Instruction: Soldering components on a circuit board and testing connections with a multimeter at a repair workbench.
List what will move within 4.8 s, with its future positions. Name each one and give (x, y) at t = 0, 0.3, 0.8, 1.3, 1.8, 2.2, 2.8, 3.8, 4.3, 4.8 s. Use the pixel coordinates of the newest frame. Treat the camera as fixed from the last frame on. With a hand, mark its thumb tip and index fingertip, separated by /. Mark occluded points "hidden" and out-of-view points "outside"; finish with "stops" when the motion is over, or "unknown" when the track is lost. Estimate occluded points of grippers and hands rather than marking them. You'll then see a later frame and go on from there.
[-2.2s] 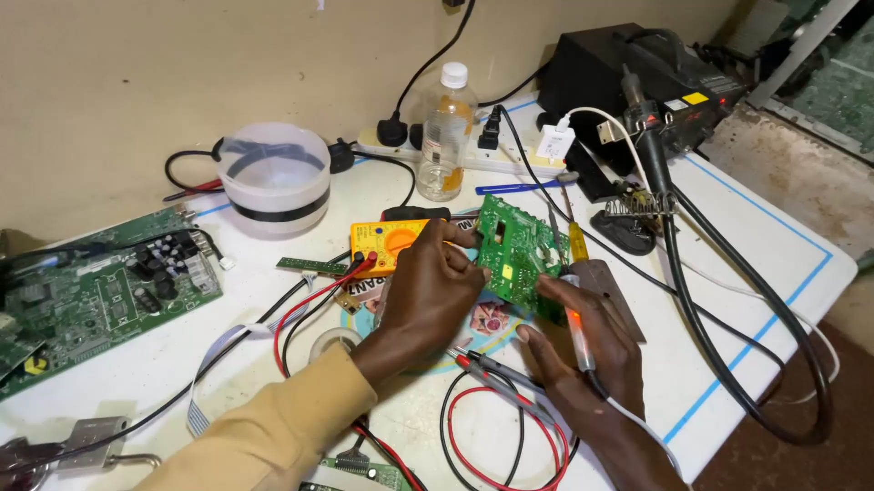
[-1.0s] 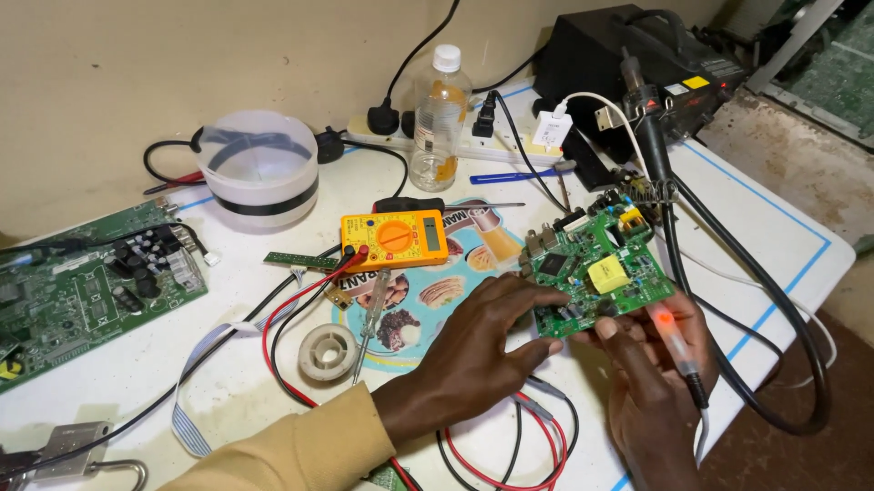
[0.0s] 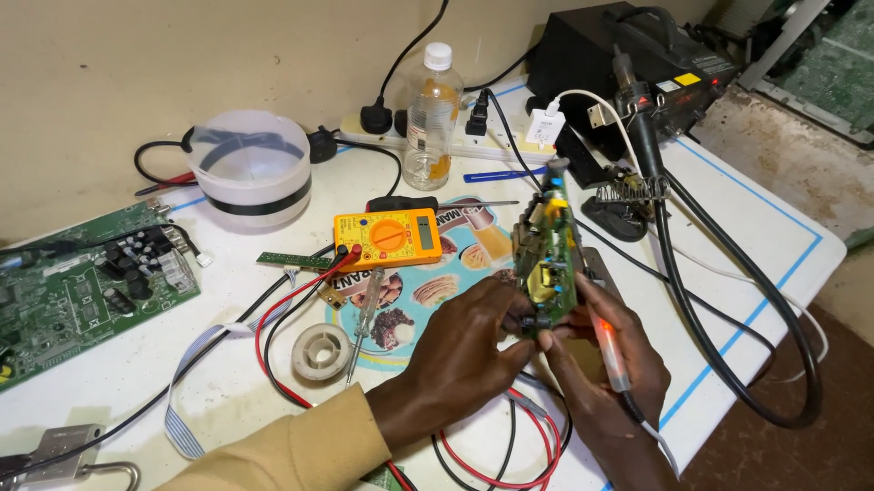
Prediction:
small green circuit board with yellow transformer: (549, 252) (507, 249) (500, 259) stops
soldering iron with translucent handle: (606, 341) (584, 339) (571, 335) (597, 339) (631, 330) (635, 344) (610, 352) (608, 354) (603, 365) (608, 368)
spool of solder wire: (321, 353) (321, 353) (321, 353) (326, 355) (426, 313) (448, 306) hidden hidden hidden hidden
left hand: (539, 340)/(532, 320) (525, 326)/(518, 304) (484, 308)/(459, 284) (319, 394)/(328, 344) (444, 305)/(448, 318) (478, 303)/(467, 289) (478, 308)/(474, 307) (483, 318)/(479, 310) stops
right hand: (544, 336)/(585, 274) (529, 343)/(546, 294) (533, 335)/(533, 294) (554, 321)/(557, 296) (606, 316)/(609, 286) (631, 325)/(633, 337) (598, 332)/(610, 350) (596, 332)/(605, 349) (588, 344)/(600, 355) (594, 343)/(605, 355)

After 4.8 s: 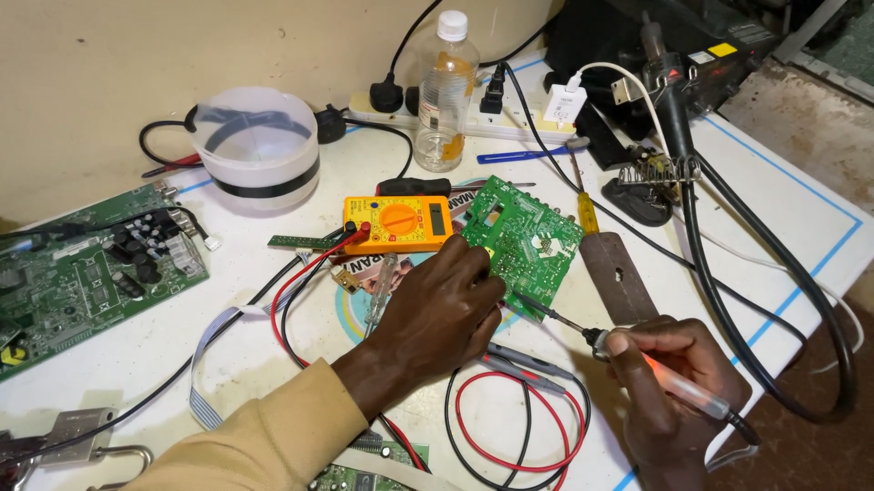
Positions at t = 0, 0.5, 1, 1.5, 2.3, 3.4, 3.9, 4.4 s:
soldering iron with translucent handle: (632, 359) (631, 355) (653, 355) (644, 355) (640, 352) stops
left hand: (498, 305)/(493, 298) (499, 304)/(493, 297) (502, 302)/(498, 293) (502, 302)/(502, 298) (508, 301)/(509, 293) (478, 287)/(473, 286) (424, 285)/(411, 289) (455, 252)/(434, 255)
right hand: (618, 332)/(629, 345) (619, 329)/(632, 342) (649, 330)/(661, 345) (638, 330)/(652, 341) (637, 331)/(647, 341) (631, 328)/(639, 344) (634, 328)/(643, 344) (626, 330)/(638, 346)

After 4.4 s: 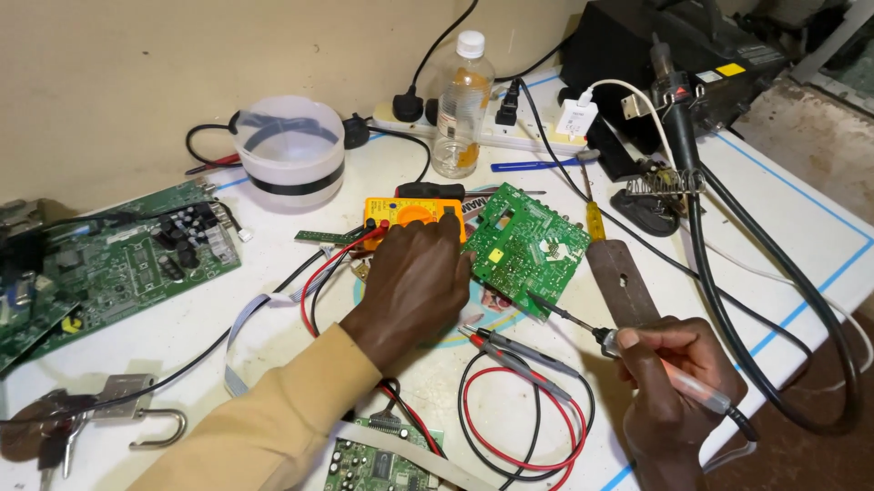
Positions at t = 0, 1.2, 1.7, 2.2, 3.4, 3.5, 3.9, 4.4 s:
small green circuit board with yellow transformer: (526, 250) (528, 240) (531, 240) (571, 240) (549, 251) (548, 247) (543, 241) (539, 241)
soldering iron with translucent handle: (635, 355) (640, 356) (645, 363) (687, 323) (691, 330) (678, 344) (652, 362) (645, 364)
left hand: (469, 252)/(449, 254) (498, 243)/(477, 239) (501, 242)/(485, 235) (562, 271)/(560, 252) (558, 329)/(551, 296) (553, 318)/(549, 293) (542, 304)/(537, 284) (540, 305)/(539, 282)
right hand: (627, 330)/(638, 346) (642, 333)/(651, 346) (642, 338)/(652, 353) (728, 316)/(676, 290) (698, 326)/(690, 290) (693, 353)/(677, 313) (663, 373)/(654, 349) (662, 370)/(657, 359)

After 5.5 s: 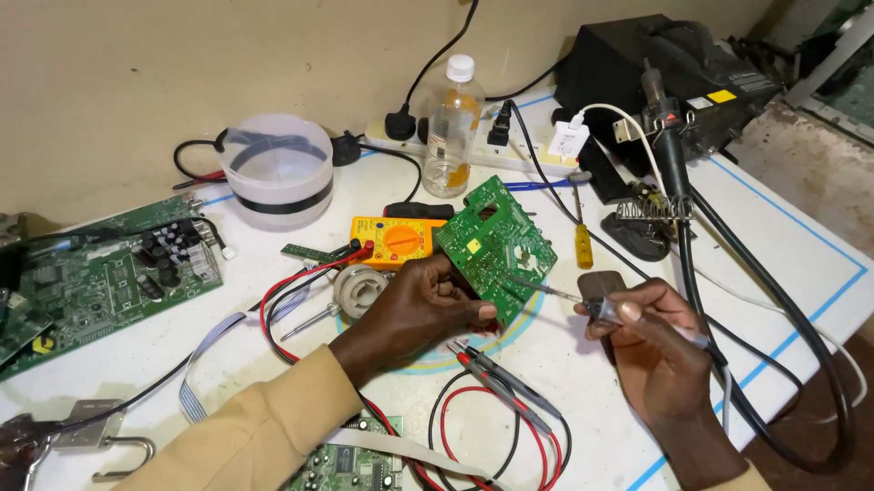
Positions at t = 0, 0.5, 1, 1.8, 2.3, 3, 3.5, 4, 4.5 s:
left hand: (494, 311)/(499, 281) (496, 307)/(493, 284) (495, 308)/(495, 283) (496, 307)/(497, 286) (496, 308)/(496, 295) (499, 310)/(498, 292) (498, 308)/(491, 292) (483, 298)/(485, 292) (485, 294)/(479, 283)

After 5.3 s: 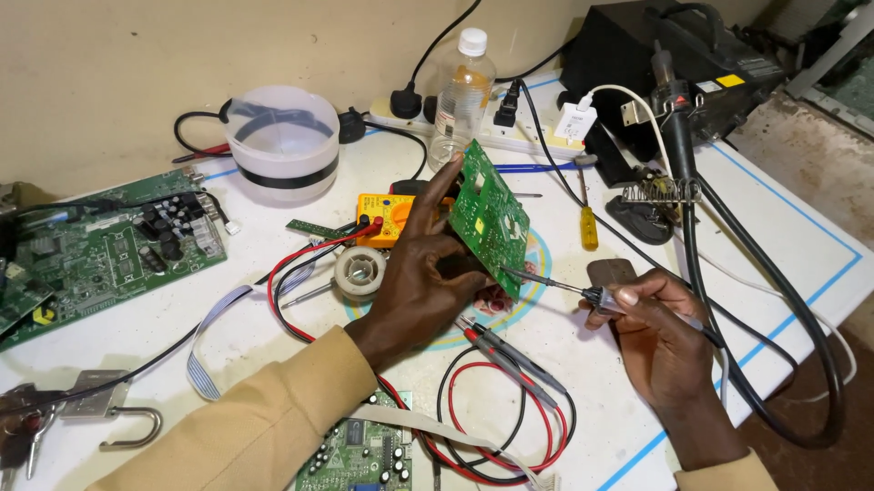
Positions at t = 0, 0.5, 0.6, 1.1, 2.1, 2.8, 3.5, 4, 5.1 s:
small green circuit board with yellow transformer: (489, 218) (493, 220) (493, 223) (479, 217) (484, 232) (481, 229) (475, 230) (474, 225) (481, 230)
left hand: (493, 271)/(507, 253) (491, 274)/(503, 269) (486, 275)/(464, 291) (474, 276)/(450, 264) (492, 291)/(484, 254) (494, 287)/(480, 258) (484, 282)/(473, 258) (480, 279)/(474, 254) (483, 275)/(485, 252)

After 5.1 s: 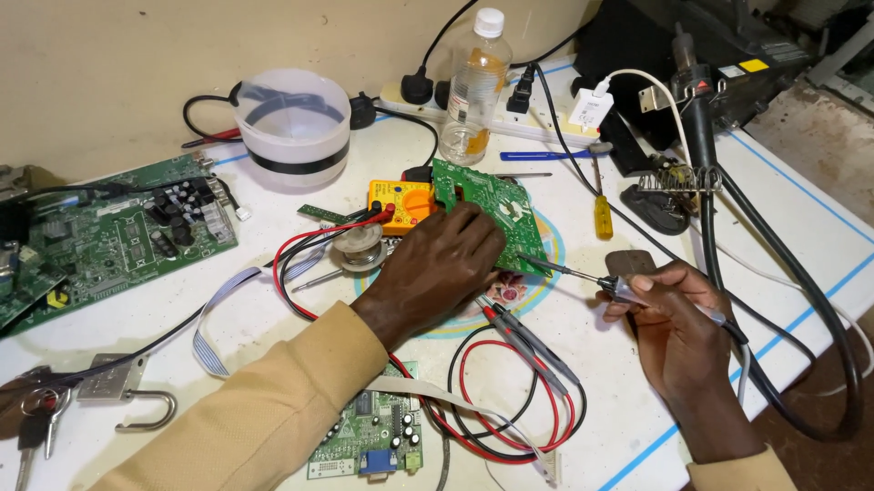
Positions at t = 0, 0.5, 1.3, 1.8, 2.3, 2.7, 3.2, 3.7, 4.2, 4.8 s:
small green circuit board with yellow transformer: (492, 218) (492, 219) (497, 205) (479, 208) (497, 216) (494, 210) (509, 213) stops
soldering iron with translucent handle: (630, 291) (638, 289) (644, 277) (653, 282) (629, 284) (626, 285) (605, 303) (606, 297) (605, 292) (602, 290)
left hand: (493, 264)/(495, 240) (486, 245)/(499, 236) (470, 250)/(445, 157) (456, 244)/(411, 165) (478, 238)/(465, 189) (466, 245)/(480, 218) (492, 269)/(491, 230) (492, 269)/(491, 231) stops
right hand: (640, 283)/(650, 294) (653, 283)/(668, 294) (666, 276)/(671, 280) (675, 281)/(669, 282) (646, 288)/(640, 274) (636, 288)/(635, 273) (602, 307)/(613, 286) (608, 296)/(613, 286) (615, 291)/(616, 281) (608, 290)/(610, 280)

